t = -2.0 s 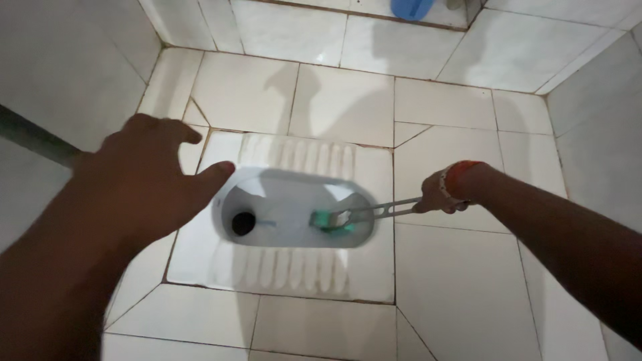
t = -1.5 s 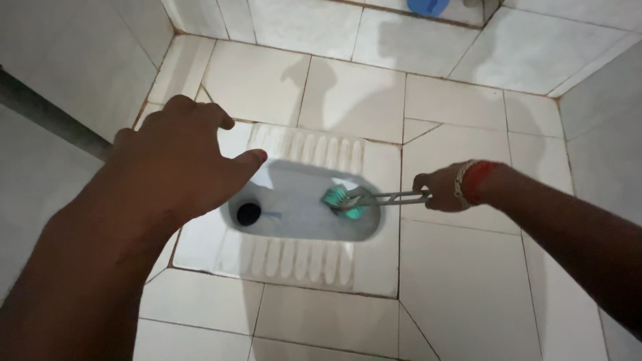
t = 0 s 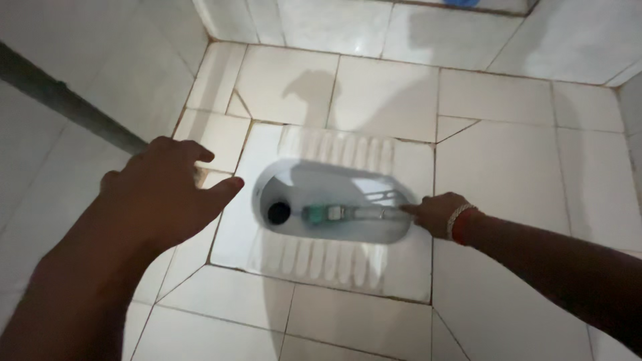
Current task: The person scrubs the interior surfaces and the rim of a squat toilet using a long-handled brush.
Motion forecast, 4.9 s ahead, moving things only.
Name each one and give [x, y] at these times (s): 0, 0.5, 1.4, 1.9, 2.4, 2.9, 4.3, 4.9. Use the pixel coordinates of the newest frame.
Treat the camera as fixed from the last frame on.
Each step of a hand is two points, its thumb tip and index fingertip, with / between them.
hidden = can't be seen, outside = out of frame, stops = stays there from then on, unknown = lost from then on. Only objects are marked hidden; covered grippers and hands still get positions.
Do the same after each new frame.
long-handled toilet brush with green bristles: [359, 213] [341, 194] [345, 204] [356, 215] [369, 214] [404, 218] [397, 203] [417, 225]
left hand: [238, 186]/[201, 160] [240, 186]/[205, 163] [244, 182]/[208, 159] [242, 181]/[204, 155] [261, 179]/[225, 150] [267, 178]/[227, 148] [277, 175]/[238, 142] [284, 176]/[245, 140]
right hand: [419, 216]/[403, 201] [394, 208]/[377, 192] [395, 223]/[383, 210] [409, 223]/[393, 204] [422, 223]/[435, 219] [449, 219]/[467, 215] [451, 203]/[452, 185] [478, 220]/[491, 226]

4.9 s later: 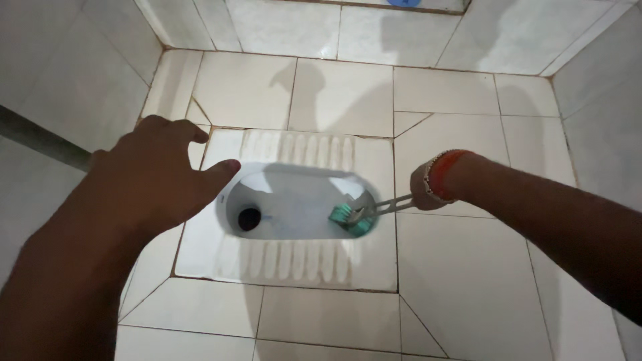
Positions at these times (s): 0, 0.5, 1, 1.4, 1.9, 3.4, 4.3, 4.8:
long-handled toilet brush with green bristles: [376, 210] [373, 212] [383, 208] [380, 202] [354, 218] [373, 213] [365, 214] [368, 219]
left hand: [230, 170]/[189, 138] [227, 169]/[187, 140] [217, 174]/[174, 146] [209, 178]/[167, 152] [204, 177]/[163, 152] [204, 172]/[160, 146] [215, 170]/[171, 144] [213, 169]/[169, 140]
right hand: [430, 198]/[443, 203] [421, 196]/[436, 200] [440, 200]/[448, 195] [442, 195]/[448, 187] [399, 205]/[421, 203] [427, 202]/[450, 199] [422, 202]/[439, 193] [424, 212]/[447, 205]

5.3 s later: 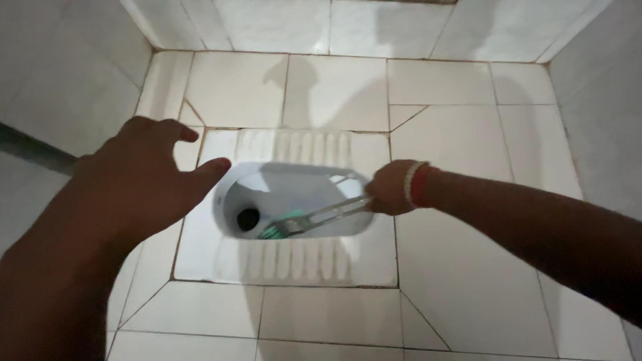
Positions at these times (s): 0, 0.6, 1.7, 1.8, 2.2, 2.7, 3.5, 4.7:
long-handled toilet brush with green bristles: [317, 218] [335, 220] [369, 200] [378, 206] [351, 197] [358, 204] [341, 206] [305, 198]
left hand: [220, 169]/[178, 139] [221, 170]/[178, 143] [218, 169]/[176, 143] [219, 170]/[174, 140] [215, 171]/[174, 143] [217, 171]/[174, 146] [213, 173]/[172, 148] [197, 177]/[157, 157]
right hand: [370, 209]/[387, 202] [375, 216]/[411, 223] [411, 201]/[442, 200] [415, 199]/[436, 195] [395, 199]/[416, 197] [403, 206]/[429, 202] [378, 203]/[402, 205] [349, 216]/[351, 210]

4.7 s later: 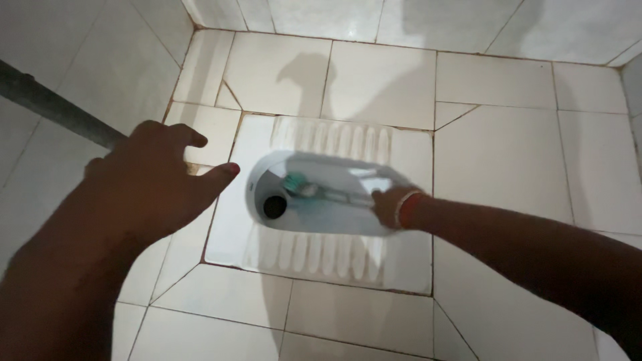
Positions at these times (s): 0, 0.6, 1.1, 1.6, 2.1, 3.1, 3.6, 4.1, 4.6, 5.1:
long-handled toilet brush with green bristles: [331, 196] [323, 214] [319, 218] [347, 216] [340, 218] [353, 223] [336, 228] [345, 226] [367, 217] [385, 208]
left hand: [231, 173]/[190, 147] [227, 176]/[186, 151] [226, 178]/[184, 155] [237, 174]/[193, 148] [240, 174]/[196, 145] [254, 172]/[213, 141] [254, 177]/[212, 147] [253, 172]/[211, 141] [259, 170]/[218, 140] [268, 168]/[228, 132]
right hand: [376, 219]/[378, 212] [361, 224]/[387, 230] [362, 224]/[381, 224] [409, 223]/[399, 218] [403, 233]/[401, 227] [400, 235]/[429, 244] [380, 236]/[397, 239] [393, 237]/[410, 234] [406, 232]/[426, 228] [424, 217]/[450, 211]

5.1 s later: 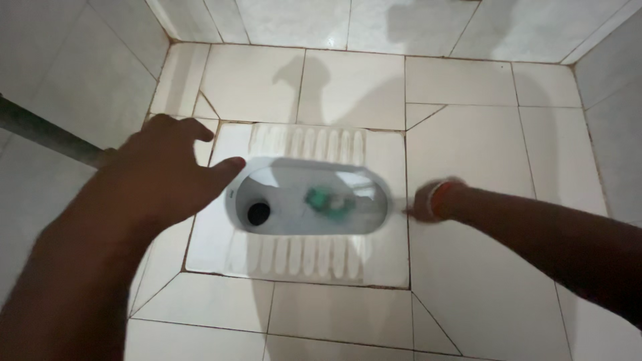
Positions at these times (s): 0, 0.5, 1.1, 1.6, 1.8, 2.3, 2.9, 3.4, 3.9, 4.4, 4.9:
long-handled toilet brush with green bristles: [361, 206] [365, 203] [369, 217] [372, 189] [346, 220] [380, 213] [351, 219] [333, 208] [359, 207] [303, 220] [340, 217]
left hand: [236, 167]/[197, 135] [241, 166]/[204, 134] [237, 169]/[197, 140] [241, 167]/[204, 136] [237, 162]/[197, 132] [244, 161]/[205, 129] [239, 164]/[199, 134] [223, 181]/[181, 155] [228, 171]/[188, 138] [234, 172]/[197, 142] [236, 168]/[197, 139]
right hand: [397, 211]/[422, 204] [403, 213]/[433, 212] [405, 212]/[442, 216] [420, 192]/[448, 194] [400, 231]/[434, 238] [426, 209]/[455, 207] [394, 219]/[430, 233] [373, 215]/[394, 209] [407, 198]/[399, 192] [354, 234]/[363, 232] [385, 216]/[380, 207]

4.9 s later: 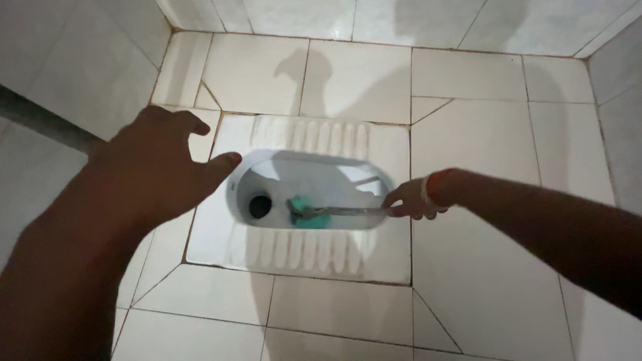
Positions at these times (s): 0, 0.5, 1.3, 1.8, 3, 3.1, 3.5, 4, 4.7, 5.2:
long-handled toilet brush with green bristles: [339, 212] [355, 213] [363, 183] [366, 191] [330, 213] [351, 199] [316, 216] [346, 215] [321, 226] [327, 229]
left hand: [233, 161]/[192, 131] [237, 162]/[198, 131] [238, 166]/[198, 135] [238, 163]/[199, 128] [220, 152]/[179, 125] [223, 154]/[180, 125] [222, 159]/[178, 132] [220, 161]/[176, 135] [236, 177]/[197, 144] [213, 180]/[182, 156]
right hand: [384, 212]/[379, 202] [413, 215]/[410, 211] [424, 180]/[431, 180] [408, 190]/[437, 192] [385, 216]/[407, 229] [392, 208]/[423, 216] [372, 224]/[401, 235] [391, 226]/[411, 226] [378, 248]/[386, 245] [380, 231]/[412, 238]

